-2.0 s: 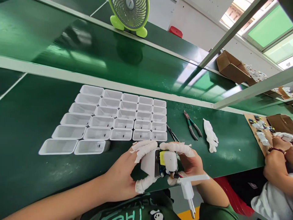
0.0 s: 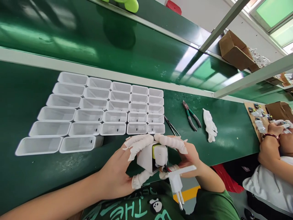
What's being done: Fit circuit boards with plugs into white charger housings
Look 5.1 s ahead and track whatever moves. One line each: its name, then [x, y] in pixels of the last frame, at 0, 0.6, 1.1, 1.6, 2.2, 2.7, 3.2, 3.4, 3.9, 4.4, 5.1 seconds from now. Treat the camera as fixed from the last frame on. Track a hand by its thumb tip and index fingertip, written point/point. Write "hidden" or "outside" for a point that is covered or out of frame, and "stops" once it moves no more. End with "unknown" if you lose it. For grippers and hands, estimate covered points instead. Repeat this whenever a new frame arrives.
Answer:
white charger housing: [146, 158] [156, 151] [152, 150] [142, 151] [146, 151] [150, 153] [151, 157] [151, 158] [151, 162] [152, 162] [156, 167]
circuit board with white plug: [160, 156] [151, 156] [144, 149] [138, 147] [140, 147] [142, 149] [142, 145] [144, 150] [148, 159] [148, 159] [153, 158]
left hand: [145, 164]/[151, 139] [149, 171]/[154, 140] [138, 157]/[151, 156] [133, 152]/[142, 146] [131, 153]/[140, 149] [132, 164]/[151, 164] [137, 144]/[140, 140] [125, 146]/[128, 133] [112, 156]/[126, 145] [123, 151]/[134, 146] [138, 154]/[147, 146]
right hand: [164, 177]/[162, 138] [154, 162]/[149, 138] [150, 160]/[148, 141] [152, 154]/[142, 151] [151, 156]/[145, 145] [150, 158]/[143, 146] unknown

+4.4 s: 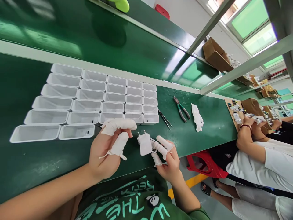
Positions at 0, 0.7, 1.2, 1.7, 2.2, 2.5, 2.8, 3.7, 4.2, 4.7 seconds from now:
white charger housing: [149, 147] [153, 150] [153, 150] [151, 150] [151, 150] [148, 153] [159, 152] [175, 72] [173, 50] [173, 50]
circuit board with white plug: [145, 144] [150, 142] [149, 142] [148, 143] [148, 143] [156, 137] [167, 131] [181, 62] [183, 23] [183, 23]
left hand: [125, 132]/[134, 126] [137, 137]/[145, 130] [136, 142]/[147, 131] [138, 147]/[148, 133] [138, 143]/[146, 131] [135, 138]/[143, 128] [137, 146]/[148, 134] [137, 147]/[154, 141] [140, 142]/[152, 137] [135, 126]/[141, 118]
right hand: [156, 153]/[155, 144] [154, 160]/[156, 145] [157, 162]/[161, 145] [153, 162]/[155, 145] [151, 158]/[155, 142] [158, 154]/[166, 138] [168, 150]/[158, 134] [170, 73]/[177, 66] [167, 89]/[169, 81] [161, 107]/[160, 97]

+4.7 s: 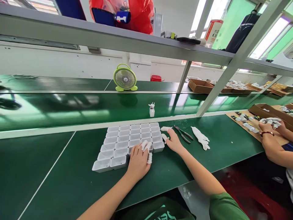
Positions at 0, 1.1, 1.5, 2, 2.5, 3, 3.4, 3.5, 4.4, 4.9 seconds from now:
left hand: [148, 153]/[150, 146] [143, 155]/[148, 158] [144, 156]/[146, 155] [138, 156]/[141, 155] [139, 156]/[142, 155] [140, 152]/[134, 152] [140, 151]/[136, 151] [138, 150]/[134, 149] [131, 147]/[125, 142] [132, 143]/[125, 135]
right hand: [163, 136]/[161, 129] [160, 149]/[160, 148] [159, 149]/[158, 146] [160, 149]/[156, 144] [160, 149]/[158, 145] [159, 149]/[159, 146] [160, 148]/[158, 145] [159, 149]/[157, 143] [161, 150]/[156, 141] unknown

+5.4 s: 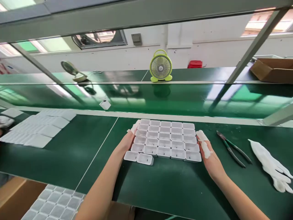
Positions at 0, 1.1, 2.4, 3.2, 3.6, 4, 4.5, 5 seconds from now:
empty white charger housing: [131, 156] [152, 161] [175, 169] [178, 165] stops
empty white charger housing: [145, 159] [168, 162] [191, 167] [192, 167] stops
left hand: [139, 124]/[145, 124] [134, 173]/[146, 145] [167, 175]/[167, 177] [162, 168]/[163, 177] [166, 166]/[164, 169] [161, 163]/[163, 173] [160, 164]/[163, 173] [164, 166]/[162, 172]
right hand: [202, 144]/[200, 130] [205, 141]/[203, 128] [199, 173]/[204, 181] [199, 171]/[203, 178] [199, 169]/[202, 169] [198, 168]/[203, 173] [197, 168]/[204, 173] [196, 165]/[197, 159]

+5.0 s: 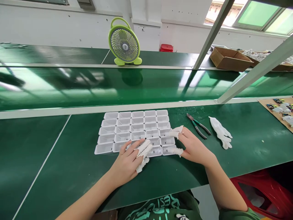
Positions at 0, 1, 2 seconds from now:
left hand: [141, 157]/[139, 164] [144, 156]/[145, 154] [144, 156]/[145, 154]
right hand: [171, 148]/[171, 143] [171, 142]/[174, 143] [169, 143]/[172, 145]

